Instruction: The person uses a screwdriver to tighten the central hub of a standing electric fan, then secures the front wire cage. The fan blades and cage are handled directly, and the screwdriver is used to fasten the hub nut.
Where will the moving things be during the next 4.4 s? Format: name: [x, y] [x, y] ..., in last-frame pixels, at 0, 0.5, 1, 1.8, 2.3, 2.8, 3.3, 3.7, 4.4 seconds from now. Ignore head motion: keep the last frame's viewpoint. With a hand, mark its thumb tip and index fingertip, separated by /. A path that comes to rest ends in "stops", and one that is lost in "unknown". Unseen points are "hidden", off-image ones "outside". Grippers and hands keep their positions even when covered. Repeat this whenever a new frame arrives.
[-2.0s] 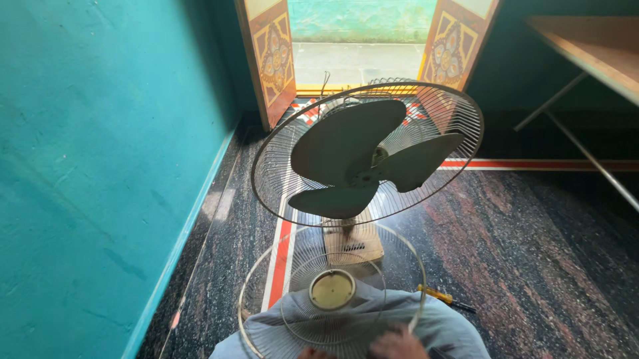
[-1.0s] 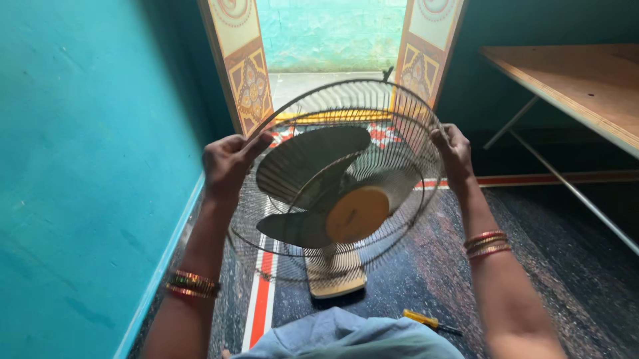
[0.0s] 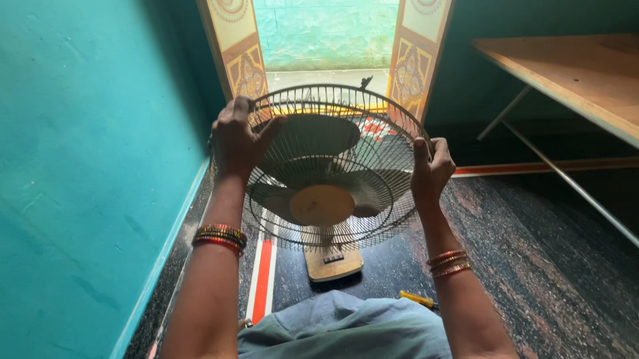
electric table fan with dark blades: [319, 194] [325, 182] [306, 192] [314, 175] [308, 165] [316, 164] [313, 167] [312, 167] [315, 160]
left hand: [288, 118]/[252, 109] [285, 119]/[249, 109] [284, 133]/[247, 114] [285, 120]/[257, 106] [287, 121]/[255, 106] [293, 122]/[263, 108] [313, 131]/[268, 106] [313, 127]/[268, 107] [344, 124]/[300, 98]
right hand: [419, 138]/[423, 151] [420, 139]/[425, 152] [417, 148]/[422, 150] [426, 147]/[428, 152] [425, 146]/[425, 148] [431, 144]/[424, 136] [426, 146]/[420, 134] [423, 129]/[415, 124] [377, 103]/[382, 103]

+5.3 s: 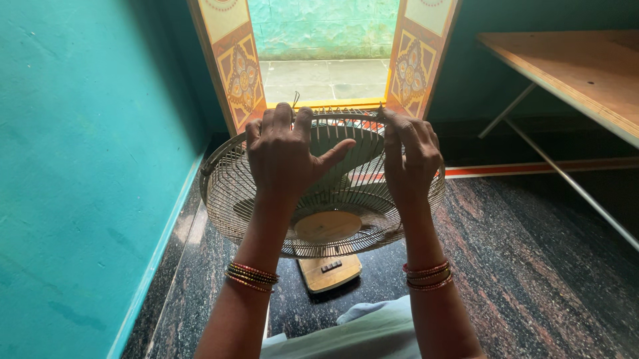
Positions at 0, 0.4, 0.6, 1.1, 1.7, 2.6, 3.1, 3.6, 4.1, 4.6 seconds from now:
left hand: [354, 143]/[303, 118] [354, 142]/[303, 117] [355, 143]/[303, 118] [354, 142]/[305, 115] [356, 142]/[306, 115] [354, 140]/[306, 117] [334, 152]/[293, 115] [224, 178]/[218, 168] [210, 183]/[217, 169] [208, 183]/[209, 167]

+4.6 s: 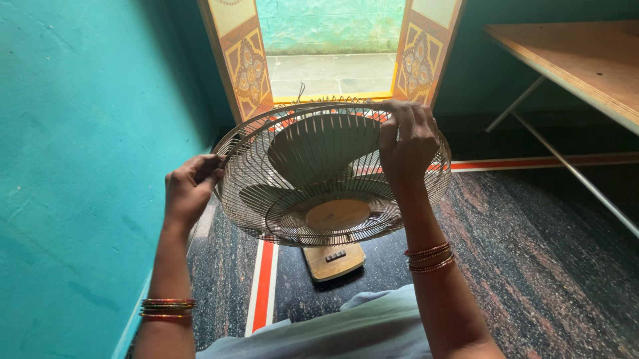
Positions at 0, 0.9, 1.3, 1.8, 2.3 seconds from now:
front wire fan cage with tan cap: [335, 187] [334, 190] [336, 184] [337, 187] [314, 193]
left hand: [219, 170]/[220, 154] [208, 171]/[215, 158] [220, 165]/[217, 154] [249, 184]/[228, 170] [242, 194]/[211, 180]
right hand: [396, 116]/[387, 107] [403, 112]/[394, 106] [400, 107]/[393, 102] [399, 109]/[396, 104] [400, 98]/[396, 105]

